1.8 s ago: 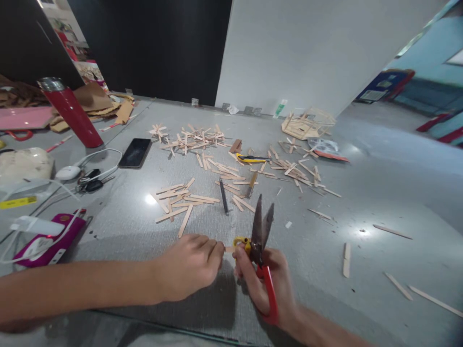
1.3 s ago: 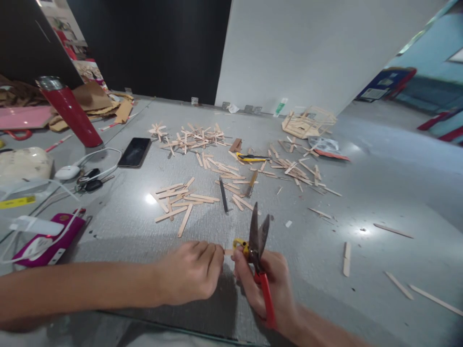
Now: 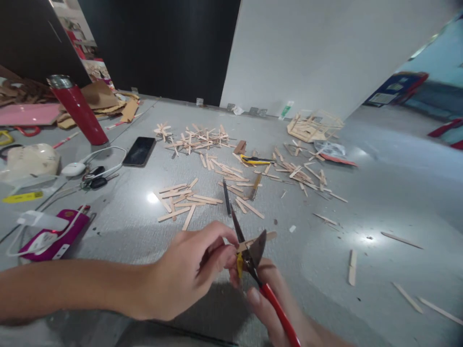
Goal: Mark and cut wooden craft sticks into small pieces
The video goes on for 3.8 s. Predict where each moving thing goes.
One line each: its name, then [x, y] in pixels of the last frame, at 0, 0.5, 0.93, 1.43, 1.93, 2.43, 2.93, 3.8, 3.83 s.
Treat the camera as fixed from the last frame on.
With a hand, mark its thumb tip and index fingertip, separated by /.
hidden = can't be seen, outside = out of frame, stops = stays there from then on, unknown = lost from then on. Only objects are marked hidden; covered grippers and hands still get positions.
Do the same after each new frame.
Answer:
red and yellow handled scissors: [250, 264] [251, 269] [250, 271] [251, 275] [249, 274] [247, 273] [272, 248] [292, 256] [291, 257]
wooden craft stick: [252, 243] [250, 252] [248, 257] [246, 262] [244, 260] [244, 249] [240, 233] [241, 248] [241, 249]
left hand: [229, 247]/[236, 252] [226, 257]/[242, 259] [229, 267]/[240, 274] [241, 268]/[236, 277] [240, 265]/[231, 294] [241, 261]/[234, 290] [238, 246]/[238, 268] [234, 245]/[240, 246] [234, 246]/[239, 246]
right hand: [244, 294]/[232, 263] [241, 315]/[228, 264] [244, 288]/[232, 280] [245, 291]/[230, 287] unknown

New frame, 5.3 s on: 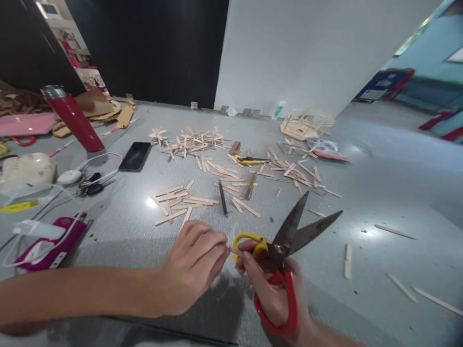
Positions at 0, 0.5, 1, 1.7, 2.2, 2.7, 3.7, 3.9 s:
red and yellow handled scissors: [276, 254] [280, 254] [298, 252] [248, 265] [247, 269] [245, 272] [248, 272] [246, 268]
wooden craft stick: [233, 250] [231, 240] [242, 245] [246, 244] [240, 257] [240, 260] [242, 257] [242, 246]
left hand: [224, 248]/[233, 256] [220, 236]/[224, 236] [232, 251]/[229, 251] [238, 250]/[230, 281] [239, 267]/[221, 295] [241, 272]/[222, 316] [257, 264]/[242, 306] [250, 258]/[243, 301]
right hand: [238, 248]/[238, 250] [243, 245]/[242, 245] [252, 247]/[257, 232] [241, 299]/[225, 270] [243, 293]/[230, 277] [240, 288]/[222, 311] [248, 286]/[232, 300] [253, 290]/[233, 306]

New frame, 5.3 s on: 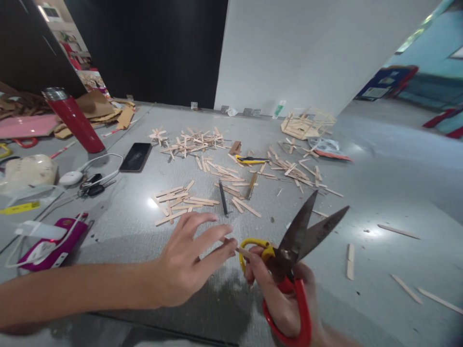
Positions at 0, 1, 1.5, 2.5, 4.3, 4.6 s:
red and yellow handled scissors: [285, 259] [271, 260] [271, 260] hidden [280, 267] [280, 264]
wooden craft stick: [238, 250] [234, 256] [234, 256] [237, 256] [225, 254] [223, 257]
left hand: [225, 245]/[233, 244] [223, 249]/[233, 260] [224, 249]/[233, 260] [222, 257]/[233, 262] [239, 263]/[235, 267] [238, 268]/[231, 271]

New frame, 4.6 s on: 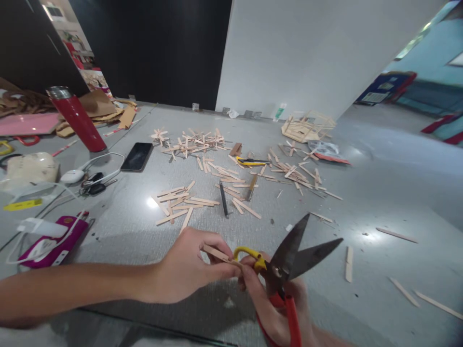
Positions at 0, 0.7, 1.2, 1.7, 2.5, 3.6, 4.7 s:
red and yellow handled scissors: [279, 265] [278, 258] [266, 258] [268, 252] [273, 243] [252, 254] [246, 266]
wooden craft stick: [223, 257] [233, 249] [228, 250] [238, 246] [228, 251] [232, 233] [240, 247]
left hand: [239, 268]/[231, 271] [226, 248]/[232, 254] [217, 244]/[223, 256] [235, 243]/[224, 260] [232, 251]/[230, 274] [229, 229]/[227, 235] [243, 248]/[232, 258]

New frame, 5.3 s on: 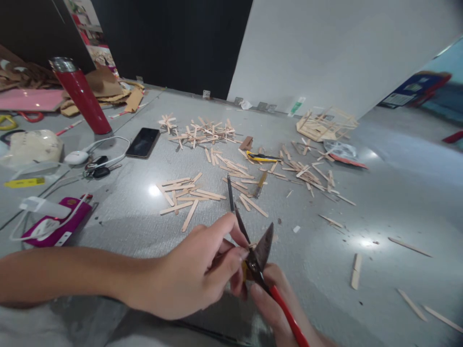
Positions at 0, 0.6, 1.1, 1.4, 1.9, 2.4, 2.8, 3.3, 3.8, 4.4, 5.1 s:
red and yellow handled scissors: [254, 266] [254, 264] [254, 264] [254, 264] [275, 246] [291, 252] [283, 256] [282, 257] [275, 253] [255, 268] [256, 273]
wooden craft stick: [252, 247] [251, 246] [252, 245] [252, 244] [245, 224] [247, 251] [246, 254] [240, 254] [254, 233] [251, 256] [255, 252]
left hand: [254, 248]/[243, 260] [253, 247]/[243, 257] [254, 247]/[242, 256] [254, 247]/[243, 254] [241, 221]/[229, 233] [243, 250]/[242, 258] [239, 252]/[239, 262] [230, 239]/[229, 251] [246, 238]/[240, 266] [249, 253]/[237, 284] [256, 265]/[238, 304]
right hand: [251, 280]/[236, 296] [251, 276]/[237, 302] [250, 277]/[244, 293] [252, 276]/[249, 294] [269, 253]/[241, 253] [258, 242]/[258, 272] [254, 245]/[258, 276] [251, 246]/[258, 283] [269, 265]/[246, 258] [244, 309]/[228, 268] [256, 292]/[233, 303]

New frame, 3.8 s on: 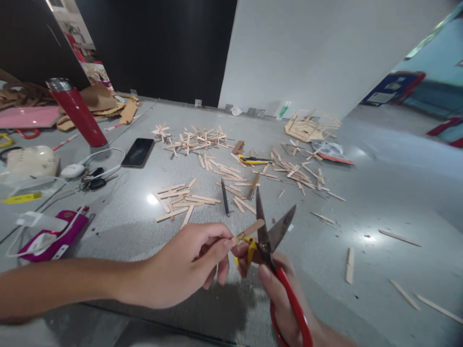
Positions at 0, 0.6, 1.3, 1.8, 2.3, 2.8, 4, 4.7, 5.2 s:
red and yellow handled scissors: [265, 252] [248, 268] [247, 272] [249, 274] [249, 274] [248, 276] [248, 274] [248, 270] [249, 266]
wooden craft stick: [244, 233] [242, 256] [246, 251] [246, 252] [246, 255] [245, 256] [245, 255] [243, 249] [243, 242]
left hand: [236, 239]/[232, 266] [239, 252]/[230, 284] [247, 264]/[232, 304] [257, 280]/[233, 323] [256, 269]/[232, 319] [257, 273]/[228, 326] [260, 279]/[226, 309] [258, 268]/[228, 305] [244, 253]/[234, 281]
right hand: [258, 262]/[240, 259] [238, 308]/[223, 270] [246, 289]/[228, 303] [251, 311]/[224, 286] [253, 324]/[220, 283] [248, 319]/[216, 266] [239, 293]/[222, 300] [254, 297]/[224, 292] [259, 291]/[219, 292]

